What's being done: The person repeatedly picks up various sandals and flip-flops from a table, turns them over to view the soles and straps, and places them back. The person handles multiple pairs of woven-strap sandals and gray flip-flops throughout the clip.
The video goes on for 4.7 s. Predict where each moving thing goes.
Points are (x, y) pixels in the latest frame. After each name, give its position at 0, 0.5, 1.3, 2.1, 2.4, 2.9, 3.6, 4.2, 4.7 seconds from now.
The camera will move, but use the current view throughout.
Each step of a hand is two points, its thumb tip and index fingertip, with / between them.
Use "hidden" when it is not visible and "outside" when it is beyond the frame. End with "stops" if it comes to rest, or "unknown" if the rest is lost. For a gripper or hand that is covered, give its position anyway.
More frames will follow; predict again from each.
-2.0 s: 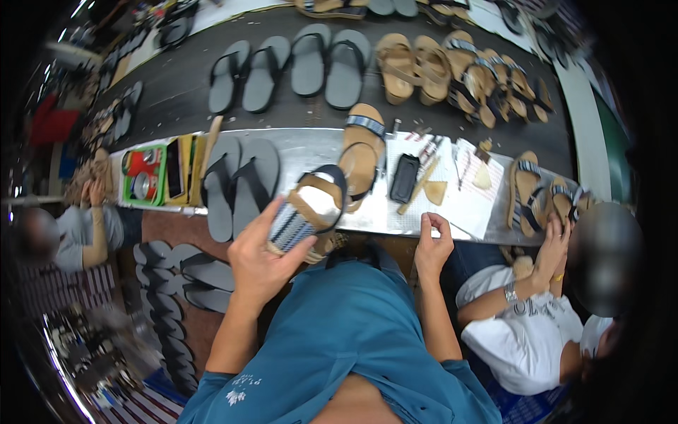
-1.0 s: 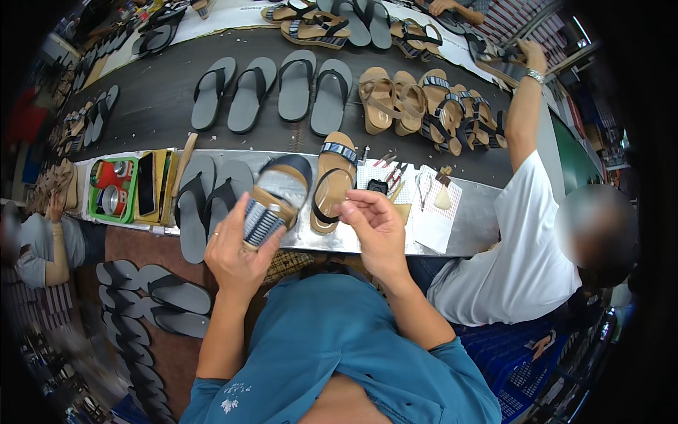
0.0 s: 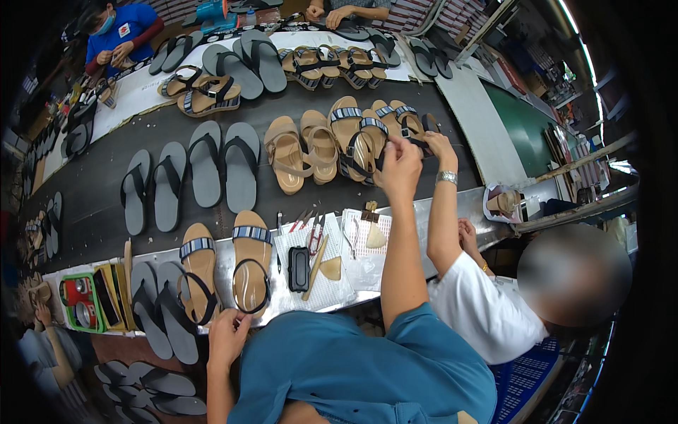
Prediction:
blue striped wedge sandal (right foot): (251, 263) (251, 263) (251, 263) (255, 261) (234, 284) (258, 300) (255, 347) (255, 366) (244, 320)
pair of blue striped wedge sandals: (357, 139) (364, 145) (159, 155) (115, 202) stops
left hand: (249, 318)/(243, 321) (253, 321)/(246, 321) (289, 311)/(253, 269) (288, 302)/(257, 270) (254, 309)/(228, 290) (263, 315)/(234, 289) (269, 358)/(231, 327) (272, 375)/(244, 343) (252, 340)/(220, 315)
right hand: (390, 143)/(393, 136) (372, 160)/(388, 165) (155, 131)/(175, 131) (103, 164)/(100, 197) (273, 194)/(274, 191) (330, 304)/(328, 298) (319, 305)/(320, 301) (268, 356)/(261, 348) (341, 278)/(339, 275)

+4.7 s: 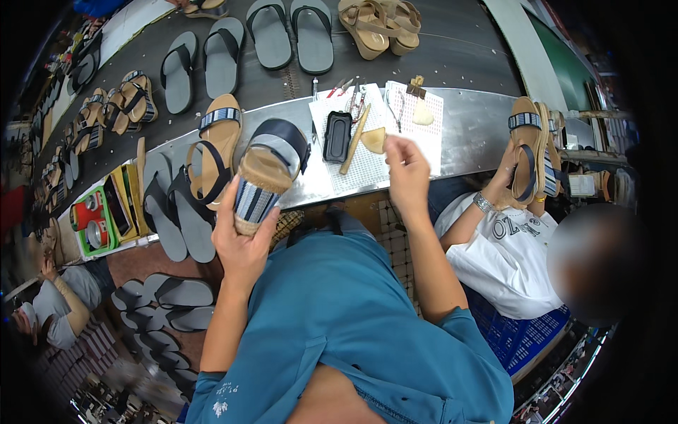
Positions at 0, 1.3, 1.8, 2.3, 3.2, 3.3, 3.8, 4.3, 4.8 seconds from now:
blue striped wedge sandal (left foot): (215, 148) (215, 148) (215, 148) (215, 148) (215, 148) (213, 155) (216, 155) (189, 159) (191, 166)
blue striped wedge sandal (right foot): (267, 173) (284, 194) (280, 198) (277, 179) (325, 147) (327, 150) (305, 139) (331, 110) (347, 97)
left hand: (276, 212)/(238, 177) (293, 230)/(257, 191) (291, 231)/(257, 192) (287, 224)/(254, 182) (213, 204)/(207, 200) (214, 188)/(216, 184) (213, 193)/(227, 172) (224, 207)/(177, 189) (219, 214)/(173, 210)
right hand: (388, 141)/(384, 140) (302, 207)/(300, 200) (310, 209)/(300, 202) (335, 185)/(325, 163) (356, 147)/(274, 165) (350, 152)/(275, 168) (332, 188)/(366, 111) (376, 175)/(379, 112) (381, 156)/(407, 118)

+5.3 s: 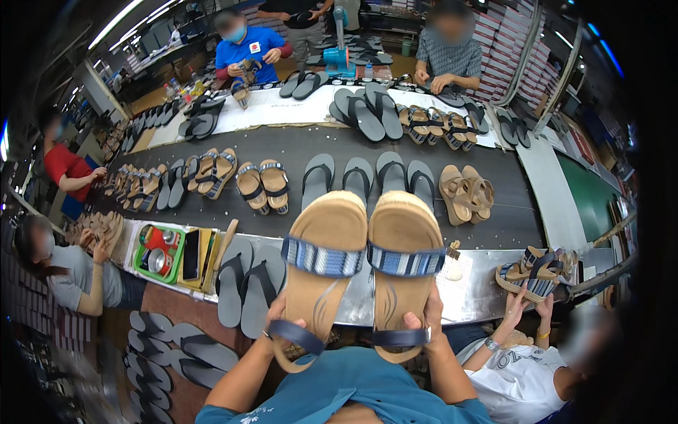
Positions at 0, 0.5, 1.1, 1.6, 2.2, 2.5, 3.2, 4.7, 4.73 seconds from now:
blue striped wedge sandal (left foot): (320, 273) (306, 224) (280, 143) (256, 107) stops
blue striped wedge sandal (right foot): (404, 270) (361, 222) (312, 143) (274, 107) stops
tan suede wedge sandal (left foot): (456, 194) (456, 194) (456, 194) (456, 194) (456, 194) (472, 196) (310, 280) (301, 289) (302, 291)
tan suede wedge sandal (right foot): (478, 193) (478, 193) (478, 193) (478, 193) (478, 193) (491, 194) (335, 259) (300, 264) (300, 264)
left hand: (304, 322)/(302, 282) (296, 248)/(313, 235) (277, 138)/(288, 149) (281, 122)/(280, 122) (310, 276)/(308, 260) (340, 290)/(338, 272) (317, 298)/(310, 285) (303, 315)/(288, 296) (307, 319)/(294, 300)
right hand: (403, 318)/(426, 271) (366, 228)/(354, 231) (309, 134)/(307, 151) (314, 124)/(316, 117) (478, 197)/(483, 204) (488, 192)/(490, 198) (335, 287)/(341, 292) (324, 306)/(327, 281) (324, 307)/(326, 283)

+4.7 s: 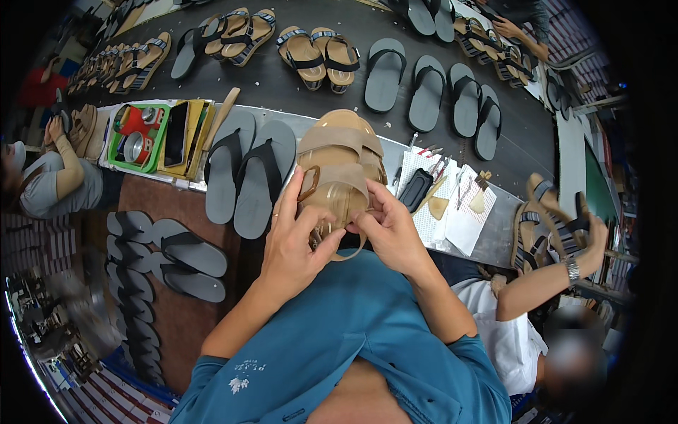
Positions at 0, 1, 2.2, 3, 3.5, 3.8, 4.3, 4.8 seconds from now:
tan suede wedge sandal (left foot): (333, 188) (324, 171) (324, 171) (324, 171) (317, 178) (314, 172) (331, 165) (328, 159)
tan suede wedge sandal (right foot): (371, 155) (371, 155) (416, 159) (414, 162) (442, 176) (441, 179) (430, 182) (384, 167)
left hand: (332, 226)/(319, 198) (272, 277)/(266, 269) (365, 179)/(337, 127) (368, 242)/(359, 182) (318, 196)/(308, 184) (294, 188)/(311, 178) (295, 188)/(334, 176) (288, 187)/(333, 170)
right hand: (354, 212)/(357, 179) (374, 188)/(388, 165) (439, 203)/(448, 165) (397, 215)/(400, 182) (446, 192)/(395, 170) (450, 192)/(397, 168) (440, 202)/(400, 185) (380, 197)/(379, 186)

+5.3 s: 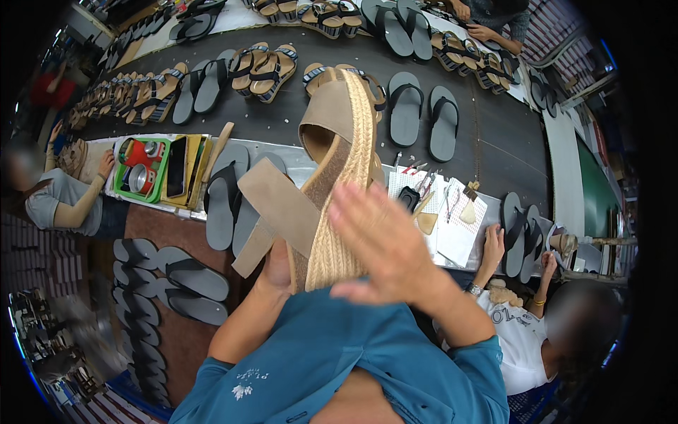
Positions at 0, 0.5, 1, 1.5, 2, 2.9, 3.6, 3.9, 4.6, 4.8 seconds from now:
tan suede wedge sandal (left foot): (323, 185) (316, 180) (325, 172) (357, 184) (356, 191) (346, 204) (347, 196) (320, 182) (279, 182) (281, 188)
tan suede wedge sandal (right foot): (377, 173) (377, 173) (377, 173) (377, 173) (377, 173) (377, 173) (377, 173) (377, 173) (360, 194) (373, 195)
left hand: (286, 210)/(334, 197) (281, 207)/(327, 195) (283, 207)/(325, 188) (262, 219)/(246, 183) (274, 215)/(247, 184) (306, 213)/(258, 171) (288, 197)/(257, 163) (282, 182)/(321, 172) (268, 205)/(309, 189) (266, 212)/(308, 199)
right hand: (332, 287)/(335, 211) (317, 323)/(319, 263) (330, 262)/(340, 207) (415, 185)/(442, 148) (424, 190)/(440, 158) (401, 235)/(403, 207) (385, 247)/(387, 215) (338, 247)/(354, 216) (365, 210)/(366, 205) (388, 210)/(373, 204)

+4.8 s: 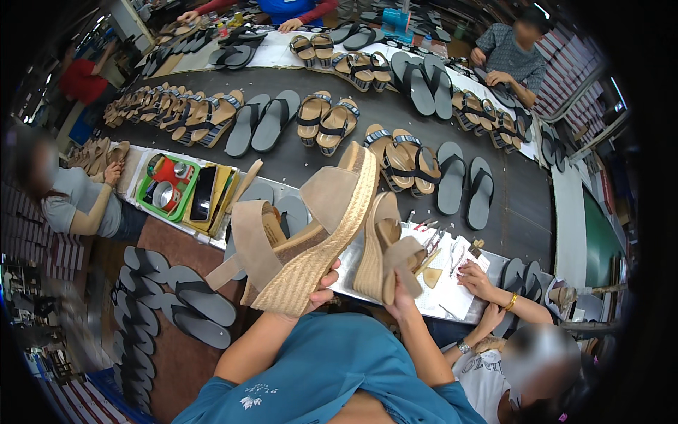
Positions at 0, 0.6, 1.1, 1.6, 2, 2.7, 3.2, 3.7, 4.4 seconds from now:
tan suede wedge sandal (left foot): (307, 235) (332, 244) (354, 240) (354, 240) (354, 240) (354, 240) (354, 240) (354, 240) hidden
tan suede wedge sandal (right foot): (386, 249) (437, 254) (434, 242) (438, 249) (441, 247) (442, 245) (420, 254) (400, 251) (383, 226)
left hand: (291, 255)/(330, 248) (321, 262)/(320, 247) (412, 323)/(423, 271) (437, 265)/(415, 191) (414, 231)/(409, 195) (409, 277)/(395, 219) (398, 296)/(376, 234) (368, 267)/(355, 231) (352, 264)/(324, 208)
right hand: (397, 263)/(383, 256) (436, 261)/(406, 248) (440, 271)/(402, 246) (443, 266)/(402, 244) (442, 272)/(407, 247) (444, 267)/(405, 240) (415, 270)/(389, 257) (383, 290)/(381, 269) (421, 300)/(429, 295)

